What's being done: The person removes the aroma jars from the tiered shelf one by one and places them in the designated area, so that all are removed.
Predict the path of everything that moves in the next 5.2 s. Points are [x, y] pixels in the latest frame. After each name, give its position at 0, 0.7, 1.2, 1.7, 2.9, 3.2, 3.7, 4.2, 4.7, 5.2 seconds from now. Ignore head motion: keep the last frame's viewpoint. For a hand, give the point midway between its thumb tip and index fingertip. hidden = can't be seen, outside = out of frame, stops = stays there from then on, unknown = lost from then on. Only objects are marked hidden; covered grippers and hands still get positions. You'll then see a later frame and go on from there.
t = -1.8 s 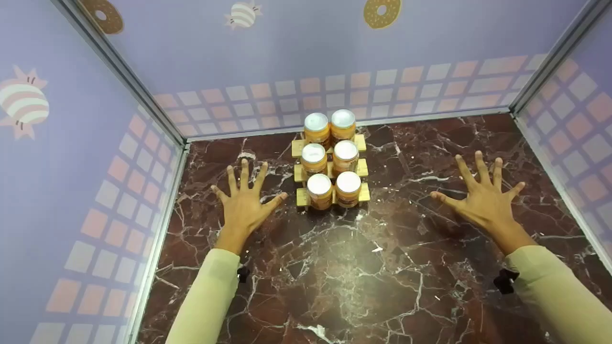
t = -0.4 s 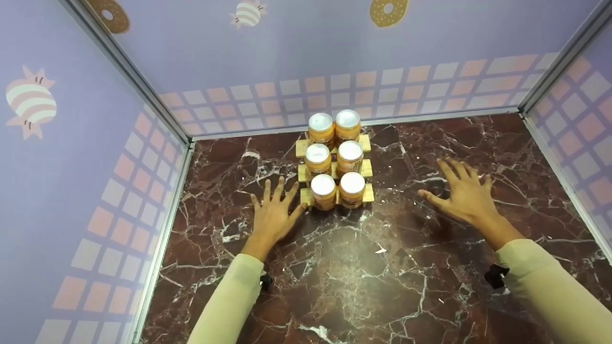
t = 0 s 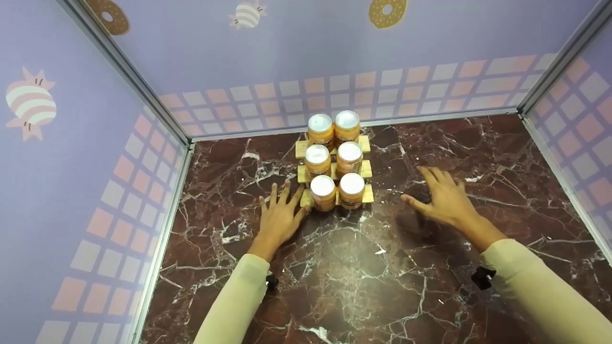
orange jar with white lid: [352, 189] [352, 189] [352, 189] [352, 189] [362, 190] [375, 186] [392, 178] [396, 175] [399, 170] [400, 168]
right hand: [407, 177] [371, 185] [354, 186] [350, 184] [358, 185] [372, 181] [390, 172] [395, 167] [399, 163] [401, 160]

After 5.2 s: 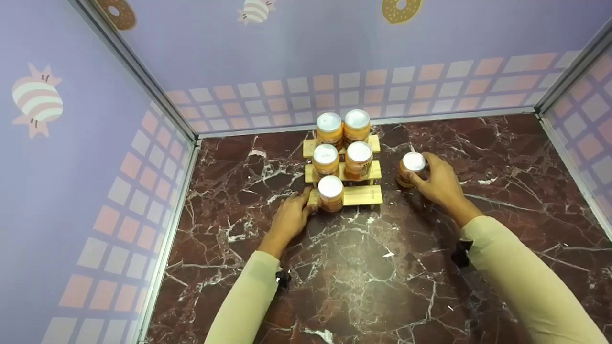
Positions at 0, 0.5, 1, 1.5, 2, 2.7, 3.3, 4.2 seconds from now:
right hand: [411, 161] [412, 161] [411, 161] [415, 154] [401, 153] [372, 177] [350, 191] [333, 188]

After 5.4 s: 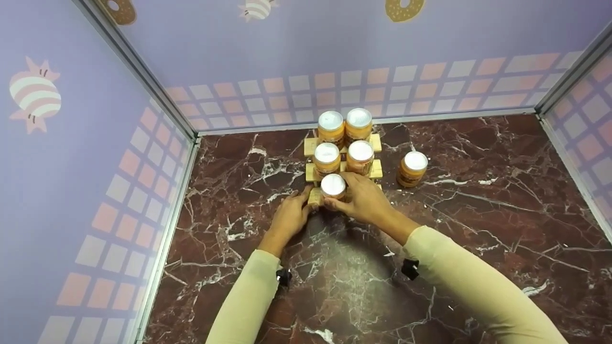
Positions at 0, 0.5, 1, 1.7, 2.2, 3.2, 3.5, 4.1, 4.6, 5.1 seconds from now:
orange jar with white lid: [333, 191] [347, 191] [371, 192] [406, 184] [423, 184] [442, 169] stops
right hand: [330, 185] [343, 184] [368, 185] [402, 177] [420, 176] [440, 161] [441, 160] [441, 158] [442, 158] [441, 153]

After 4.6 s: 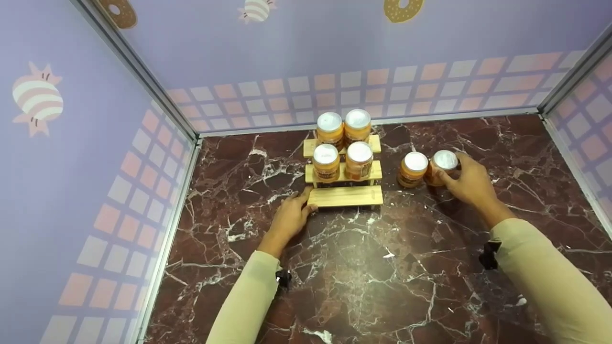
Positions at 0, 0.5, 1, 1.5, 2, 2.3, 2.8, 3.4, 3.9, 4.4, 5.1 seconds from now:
orange jar with white lid: [359, 161] [359, 161] [359, 161] [359, 161] [359, 161] [359, 161] [359, 161] [359, 160] [359, 160] [363, 161] [382, 165]
right hand: [442, 159] [441, 154] [418, 148] [388, 155] [369, 156] [363, 154] [358, 153] [358, 153] [356, 153] [360, 155] [379, 159]

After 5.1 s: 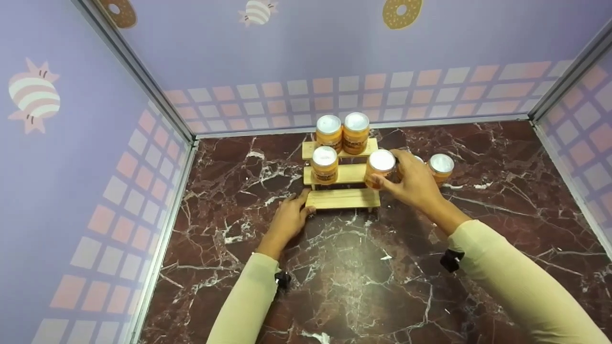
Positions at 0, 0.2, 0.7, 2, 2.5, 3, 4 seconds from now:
orange jar with white lid: [380, 168] [386, 170] [398, 174] [412, 191] stops
right hand: [377, 162] [383, 163] [395, 167] [410, 184] stops

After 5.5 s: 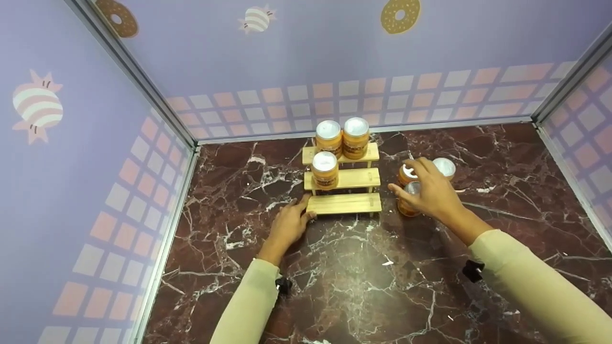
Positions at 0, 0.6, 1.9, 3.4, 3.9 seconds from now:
right hand: [394, 171] [365, 168] [334, 167] [324, 165] [322, 163]

